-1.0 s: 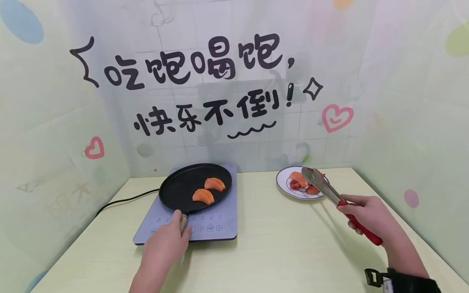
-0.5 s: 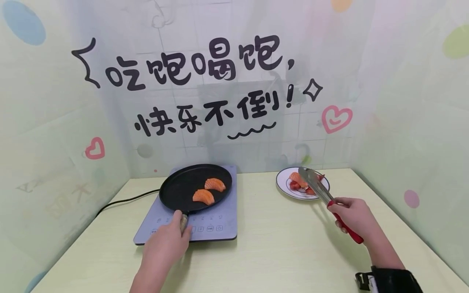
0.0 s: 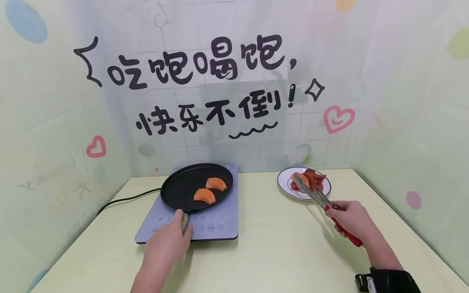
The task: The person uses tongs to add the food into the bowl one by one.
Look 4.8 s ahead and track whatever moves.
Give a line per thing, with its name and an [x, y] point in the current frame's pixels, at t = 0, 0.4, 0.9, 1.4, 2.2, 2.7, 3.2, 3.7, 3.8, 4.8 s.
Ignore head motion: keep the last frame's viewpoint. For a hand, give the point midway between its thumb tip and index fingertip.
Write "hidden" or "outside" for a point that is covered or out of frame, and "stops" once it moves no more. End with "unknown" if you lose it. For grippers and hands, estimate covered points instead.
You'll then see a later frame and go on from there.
metal tongs with red handles: [325, 205] [324, 207] [323, 207] [322, 205] [299, 204] [290, 202] [275, 208] [257, 219] [248, 223] [218, 226]
orange salmon piece: [301, 179] [301, 179] [299, 178] [299, 176] [276, 169] [265, 162] [248, 167] [226, 177] [216, 181] [187, 197]
right hand: [319, 208] [314, 214] [315, 214] [314, 213] [291, 210] [282, 210] [267, 219] [250, 230] [243, 235] [217, 240]

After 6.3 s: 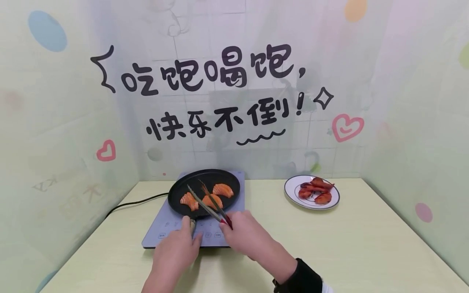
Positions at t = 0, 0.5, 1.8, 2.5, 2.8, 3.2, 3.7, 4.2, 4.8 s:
metal tongs with red handles: [218, 215] [252, 183] [312, 169] [341, 184] [349, 197] [351, 199] [349, 200] [342, 199] [341, 199]
right hand: [217, 229] [243, 194] [302, 173] [332, 188] [339, 203] [342, 204] [340, 206] [333, 209] unknown

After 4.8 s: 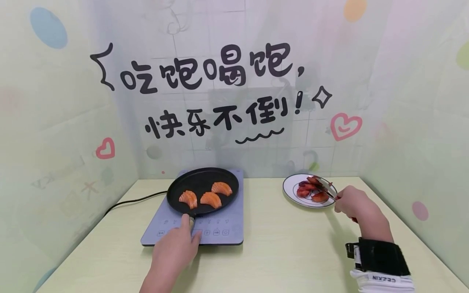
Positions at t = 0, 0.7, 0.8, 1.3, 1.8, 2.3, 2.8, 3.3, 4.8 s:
metal tongs with red handles: [339, 197] [337, 197] [338, 197] [338, 193] [337, 189] [329, 181] [321, 175] [299, 169] [253, 202]
red sausage slice: [317, 180] [317, 178] [318, 178] [320, 172] [316, 164] [307, 150] [298, 139] [272, 129] [228, 171]

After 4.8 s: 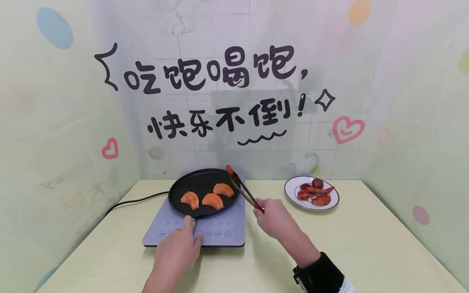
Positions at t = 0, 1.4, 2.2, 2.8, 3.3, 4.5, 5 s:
metal tongs with red handles: [256, 204] [260, 202] [311, 175] [331, 185] [345, 202] hidden [341, 212]
red sausage slice: [231, 173] [219, 180] stops
right hand: [247, 206] [252, 203] [302, 178] [321, 189] [336, 205] unknown

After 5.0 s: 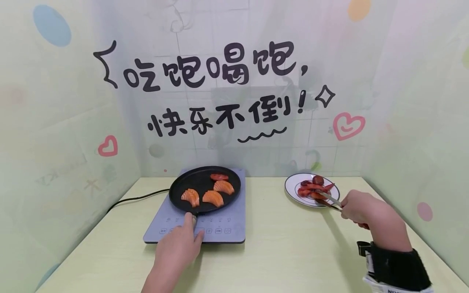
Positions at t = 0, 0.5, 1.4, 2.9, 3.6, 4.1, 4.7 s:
metal tongs with red handles: [341, 208] [345, 207] [352, 205] [338, 191] [313, 181] [301, 183] [275, 191]
red sausage slice: [319, 195] [320, 194] [324, 190] [302, 172] [273, 158] [259, 158] [235, 165]

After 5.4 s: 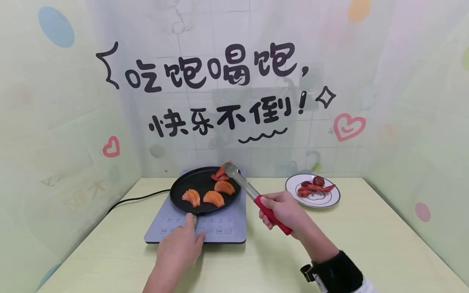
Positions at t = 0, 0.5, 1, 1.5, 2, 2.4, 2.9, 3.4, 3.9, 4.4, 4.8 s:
metal tongs with red handles: [256, 197] [243, 207] [238, 211] [237, 208] [242, 203] [245, 198] [258, 185] [283, 170] [310, 165] [327, 182] [335, 194]
red sausage slice: [222, 172] [210, 181] [205, 188] stops
right hand: [251, 200] [238, 210] [232, 214] [232, 212] [236, 207] [240, 203] [253, 189] [278, 173] [306, 166] [317, 183] [327, 198]

